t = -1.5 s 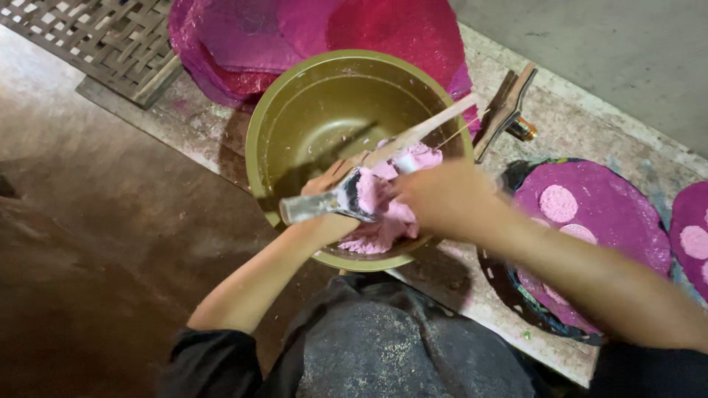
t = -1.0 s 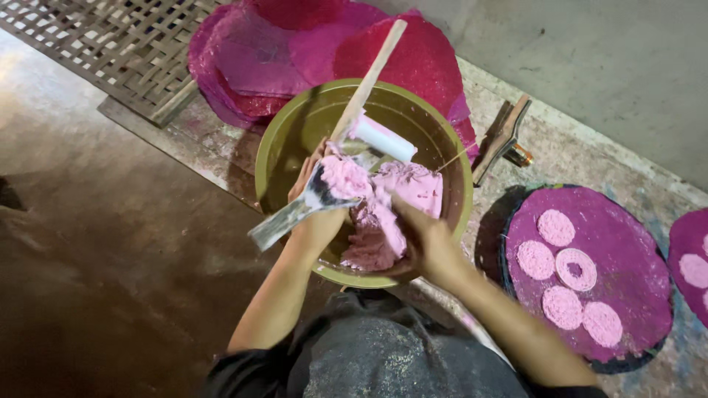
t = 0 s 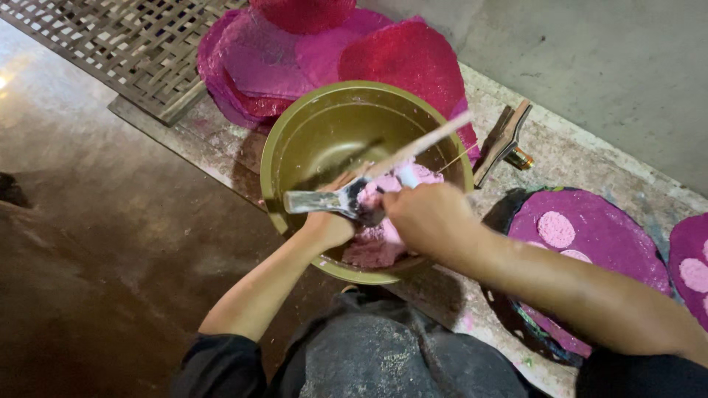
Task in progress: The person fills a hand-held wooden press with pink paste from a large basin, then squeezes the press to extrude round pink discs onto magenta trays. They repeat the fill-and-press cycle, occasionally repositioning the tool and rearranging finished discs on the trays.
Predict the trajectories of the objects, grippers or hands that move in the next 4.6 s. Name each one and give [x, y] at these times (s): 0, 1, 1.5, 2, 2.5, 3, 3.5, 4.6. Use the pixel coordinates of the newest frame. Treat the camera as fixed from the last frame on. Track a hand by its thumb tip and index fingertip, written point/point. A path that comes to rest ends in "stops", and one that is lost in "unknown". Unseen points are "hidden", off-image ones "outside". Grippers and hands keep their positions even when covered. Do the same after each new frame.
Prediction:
wooden dough press with brass barrel: [365, 190] [354, 184] [338, 166] [326, 151] [416, 208] [427, 312] [545, 301] [539, 298]
flat wooden spatula: [379, 199] [385, 192] [378, 192] [359, 186] [356, 204] [350, 237] stops
left hand: [372, 204]/[369, 173] [355, 204]/[361, 165] [342, 173]/[330, 145] [334, 160]/[325, 137] [391, 246]/[401, 229] [422, 311]/[430, 295] [525, 307]/[558, 270] [523, 194]/[547, 204]
right hand: [404, 211]/[408, 207] [429, 224]/[419, 204] [397, 218]/[388, 188] [381, 209]/[373, 184] [487, 170]/[458, 127] [470, 364]/[481, 337] [636, 388]/[519, 338] [571, 349]/[538, 358]

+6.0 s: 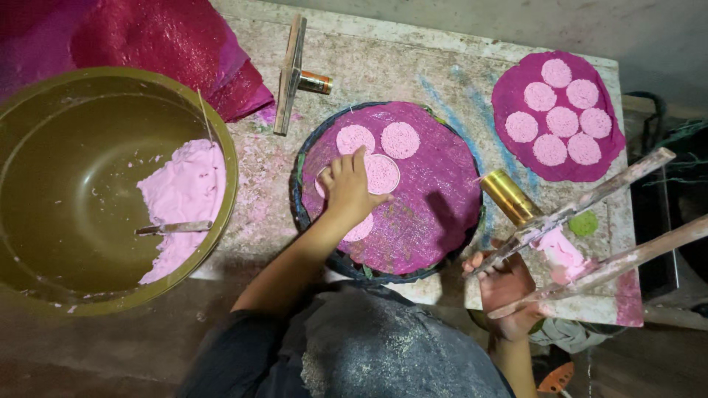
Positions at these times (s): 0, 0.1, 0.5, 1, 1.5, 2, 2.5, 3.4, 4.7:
wooden dough press with brass barrel: [562, 249] [557, 243] [557, 249] [514, 246] [461, 243] [442, 237] [433, 216] [430, 209] [542, 266]
white plastic ring mold: [379, 174] [378, 173] [396, 192] [405, 240] [405, 240] [405, 240] [405, 240] [405, 240] [430, 198]
left hand: [393, 200]/[361, 145] [392, 199]/[362, 146] [397, 221]/[381, 166] [412, 259]/[402, 185] [380, 143]/[402, 156] [370, 154]/[384, 165] [365, 125]/[380, 144] [368, 122]/[389, 139] [418, 215]/[417, 197]
right hand: [549, 311]/[497, 242] [544, 303]/[492, 239] [548, 314]/[494, 244] [533, 293]/[484, 272] [516, 258]/[492, 294] [479, 256]/[486, 307] [464, 244]/[462, 262] [461, 239]/[450, 233] [554, 322]/[512, 283]

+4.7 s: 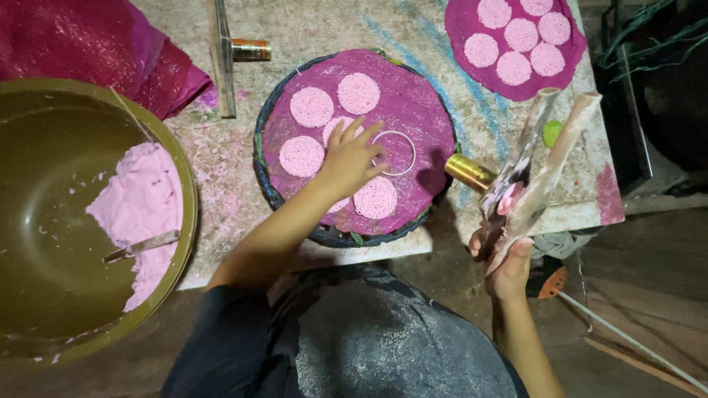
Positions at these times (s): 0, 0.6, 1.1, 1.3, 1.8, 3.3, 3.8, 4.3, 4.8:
wooden dough press with brass barrel: [514, 193] [431, 140] [416, 135] [411, 120] [433, 119] [95, 213] [70, 249] [75, 241] [105, 220]
flat wooden spatula: [143, 245] [143, 245] [143, 245] [143, 245] [143, 245] [143, 245] [201, 222] [234, 208] [205, 200]
left hand: [386, 172]/[381, 154] [325, 64]/[370, 80] [319, 73]/[352, 93] [315, 50]/[350, 75] [340, 55]/[375, 68] [129, 255]/[145, 235] [100, 240]/[48, 234] [102, 235]/[44, 232] [134, 227]/[57, 201]
right hand: [533, 245]/[490, 216] [469, 146]/[476, 190] [443, 142]/[457, 164] [441, 132]/[452, 147] [469, 129]/[480, 139] [149, 121]/[86, 119] [227, 169]/[223, 164] [268, 198]/[251, 205] [259, 176]/[245, 173]

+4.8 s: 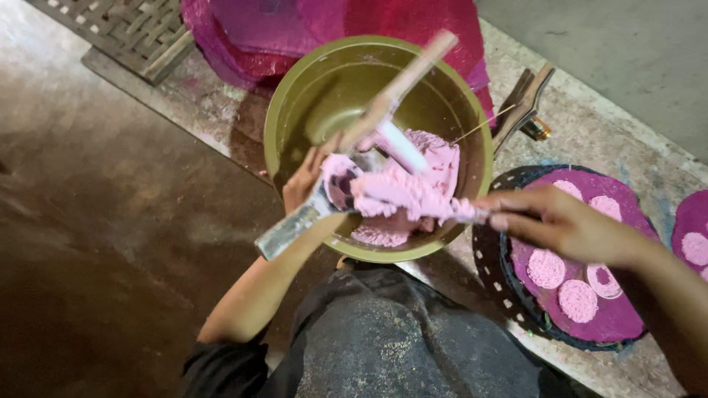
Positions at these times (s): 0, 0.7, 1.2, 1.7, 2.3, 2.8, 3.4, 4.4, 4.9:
wooden dough press with brass barrel: [348, 166] [345, 136] [361, 117] [377, 155] [355, 159] [333, 131] [327, 106] [367, 120] [311, 112]
flat wooden spatula: [437, 210] [411, 141] [416, 152] [422, 170] [390, 174] [361, 132] [374, 177] hidden hidden
left hand: [359, 185]/[337, 131] [349, 147]/[344, 119] [365, 143]/[326, 81] [369, 164]/[361, 113] [362, 179]/[372, 151] [340, 143]/[328, 116] [340, 126]/[314, 83] [388, 161]/[387, 144] [331, 149]/[334, 134]
right hand: [490, 223]/[467, 210] [456, 190]/[444, 156] [433, 180]/[431, 158] [444, 179]/[445, 179] [429, 192]/[421, 179] [401, 181]/[392, 150] [403, 192]/[391, 169] [395, 140]/[389, 136] [396, 160]/[395, 128]

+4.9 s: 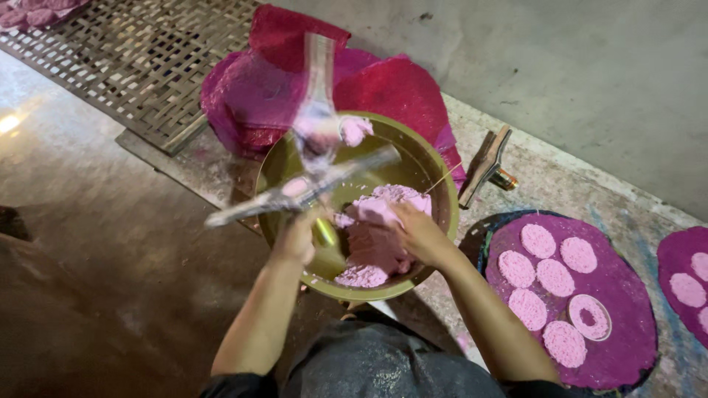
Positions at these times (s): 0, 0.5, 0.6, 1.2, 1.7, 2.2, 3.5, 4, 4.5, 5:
wooden dough press with brass barrel: [308, 177] [469, 281] [491, 308] [675, 349] [668, 351] [634, 335] outside outside outside outside
white plastic ring mold: [590, 317] [590, 317] [590, 317] [590, 317] [590, 317] [590, 317] [619, 295] [618, 295] [618, 295] [567, 347]
round dark basket tray with magenta liner: [570, 301] [570, 301] [570, 301] [570, 301] [570, 301] [570, 301] [570, 301] [540, 295] [527, 295] [532, 293]
left hand: [325, 208]/[329, 195] [443, 306]/[443, 283] [461, 327]/[462, 308] [637, 358]/[688, 311] [613, 247]/[644, 249] [586, 235]/[603, 241] [594, 309]/[612, 245] [455, 326]/[437, 280] [474, 227]/[474, 207] [540, 329]/[544, 309]
right hand: [384, 215]/[382, 188] [555, 285]/[572, 219] [551, 349]/[559, 302] outside/[621, 393] outside [677, 387]/outside outside outside/[702, 389] outside outside

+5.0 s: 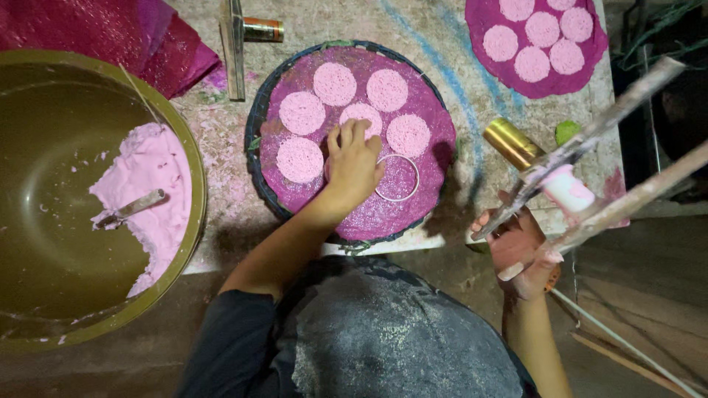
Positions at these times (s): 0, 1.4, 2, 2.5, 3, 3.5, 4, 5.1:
wooden dough press with brass barrel: [562, 186] [429, 146] [433, 149] [419, 144] [506, 162] [522, 186] [497, 175] [308, 168]
white plastic ring mold: [396, 178] [397, 179] [397, 179] [397, 179] [398, 179] [364, 221] [356, 217] [356, 217]
left hand: [381, 168]/[376, 147] [357, 65]/[365, 73] [362, 72]/[372, 83] [348, 51]/[367, 63] [404, 207]/[392, 143] [366, 252]/[354, 181] [300, 214]/[251, 184] [180, 142]/[220, 150]
right hand: [558, 256]/[502, 197] [458, 174]/[464, 193] [465, 170]/[470, 200] [447, 172]/[446, 187] [523, 229]/[486, 195] [536, 242]/[508, 204] [521, 224]/[480, 197] [342, 173]/[363, 179]

